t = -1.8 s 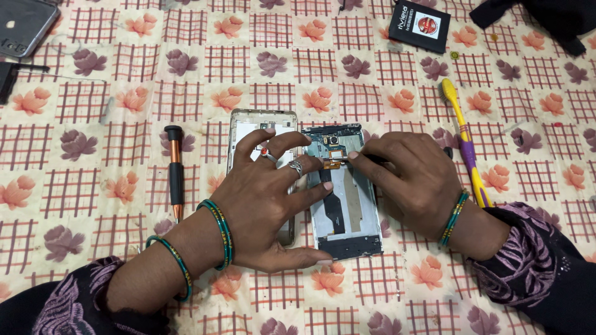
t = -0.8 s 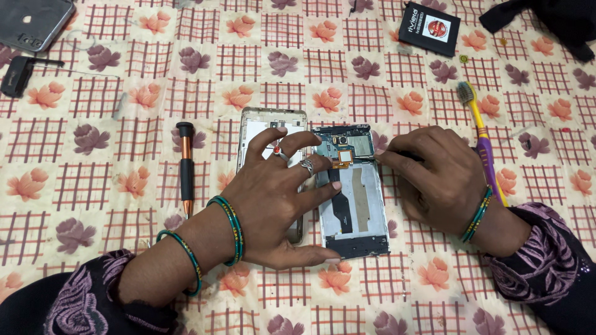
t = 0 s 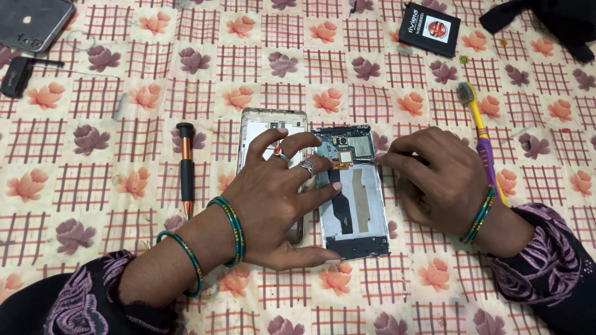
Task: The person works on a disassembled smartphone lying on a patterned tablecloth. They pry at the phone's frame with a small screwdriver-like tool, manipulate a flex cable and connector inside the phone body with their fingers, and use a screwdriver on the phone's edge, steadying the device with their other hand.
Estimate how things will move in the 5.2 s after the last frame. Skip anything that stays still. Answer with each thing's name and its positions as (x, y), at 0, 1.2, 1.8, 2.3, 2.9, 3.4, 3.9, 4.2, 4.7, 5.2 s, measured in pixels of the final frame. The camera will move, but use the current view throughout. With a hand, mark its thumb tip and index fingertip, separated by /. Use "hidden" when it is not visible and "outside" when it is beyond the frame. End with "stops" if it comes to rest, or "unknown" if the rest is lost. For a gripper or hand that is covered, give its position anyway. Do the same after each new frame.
green and black precision screwdriver: (408, 157) (412, 161) (417, 164) (418, 155) (411, 152) (380, 135) (403, 138) (421, 140) (419, 144) (404, 155)
right hand: (405, 178)/(385, 159) (403, 178)/(387, 165) (401, 181)/(389, 167) (402, 170)/(387, 153) (395, 169)/(378, 147) (394, 162)/(364, 127) (395, 152)/(382, 130) (404, 158)/(389, 137) (403, 161)/(385, 139) (422, 157)/(395, 135)

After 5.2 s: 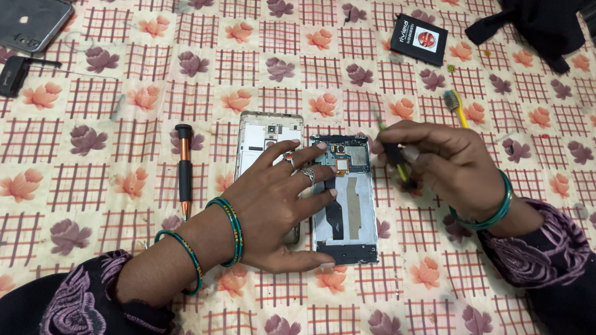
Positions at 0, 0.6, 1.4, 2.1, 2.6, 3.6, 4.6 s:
green and black precision screwdriver: (395, 156) (419, 103) (402, 106) (402, 107) (401, 111) (393, 98) (396, 111)
right hand: (412, 158)/(386, 136) (408, 116)/(404, 96) (385, 122)/(398, 92) (384, 125)/(398, 91) (376, 126)/(390, 105) (383, 119)/(437, 49) (376, 124)/(419, 73)

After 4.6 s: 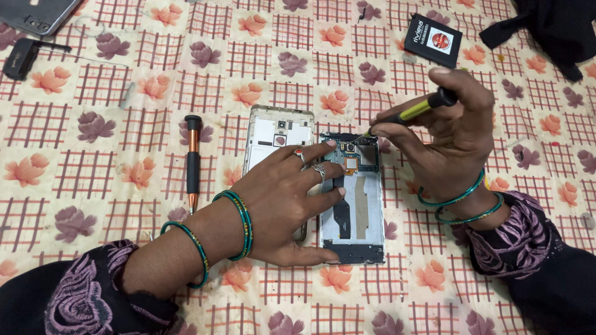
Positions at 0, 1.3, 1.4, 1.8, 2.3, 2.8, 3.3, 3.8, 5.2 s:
green and black precision screwdriver: (410, 113) (397, 111) (395, 115) (395, 110) (394, 112) (393, 110) (389, 114) (381, 109) (408, 99)
left hand: (333, 259)/(333, 195) (333, 261)/(334, 195) (332, 261)/(333, 195) (324, 248)/(333, 195) (314, 251)/(331, 194) (325, 258)/(332, 189) (324, 251)/(328, 191) stops
right hand: (387, 125)/(436, 75) (388, 129)/(425, 70) (383, 133)/(418, 78) (388, 128)/(421, 69) (379, 131)/(421, 73) (381, 126)/(427, 72) (370, 133)/(418, 82) (365, 129)/(406, 73) (390, 111)/(438, 47)

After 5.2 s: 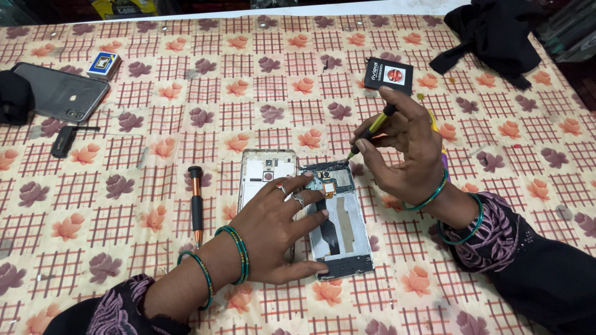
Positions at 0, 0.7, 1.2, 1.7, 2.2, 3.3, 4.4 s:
green and black precision screwdriver: (372, 129) (364, 132) (364, 134) (370, 133) (365, 138) stops
right hand: (361, 141)/(384, 88) (363, 147)/(368, 94) (353, 144)/(362, 101) (356, 141)/(364, 96) (353, 147)/(370, 104) (363, 146)/(365, 95) (352, 146)/(365, 95)

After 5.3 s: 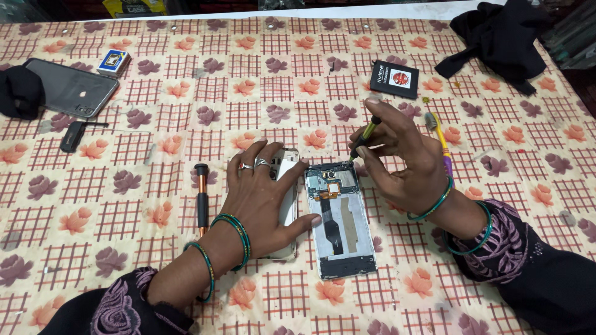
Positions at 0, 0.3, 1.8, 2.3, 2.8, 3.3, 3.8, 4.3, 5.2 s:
green and black precision screwdriver: (364, 137) (368, 134) (367, 133) (372, 135) (343, 157) (341, 159) (330, 166) (322, 150) (326, 155)
right hand: (362, 151)/(370, 103) (361, 145)/(380, 98) (364, 146)/(371, 97) (364, 144)/(388, 102) (347, 166)/(361, 133) (346, 167)/(357, 137) (340, 173)/(338, 142) (313, 160)/(310, 123) (325, 165)/(319, 142)

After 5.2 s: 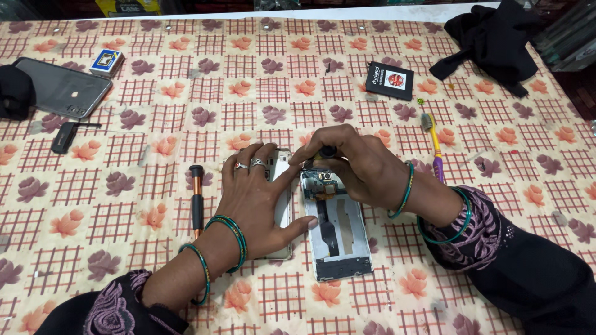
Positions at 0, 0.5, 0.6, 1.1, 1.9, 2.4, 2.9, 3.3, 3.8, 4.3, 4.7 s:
green and black precision screwdriver: (320, 155) (317, 161) (315, 157) (314, 153) (310, 154) (311, 151) (317, 141) (309, 154) (310, 155) (313, 151) (308, 158)
right hand: (319, 165)/(313, 142) (302, 175)/(305, 138) (302, 173)/(306, 141) (315, 162)/(311, 130) (302, 167)/(306, 132) (306, 162)/(304, 127) (314, 156)/(324, 120) (317, 162)/(304, 136) (298, 171)/(303, 134) (301, 164)/(309, 128) (314, 167)/(305, 136)

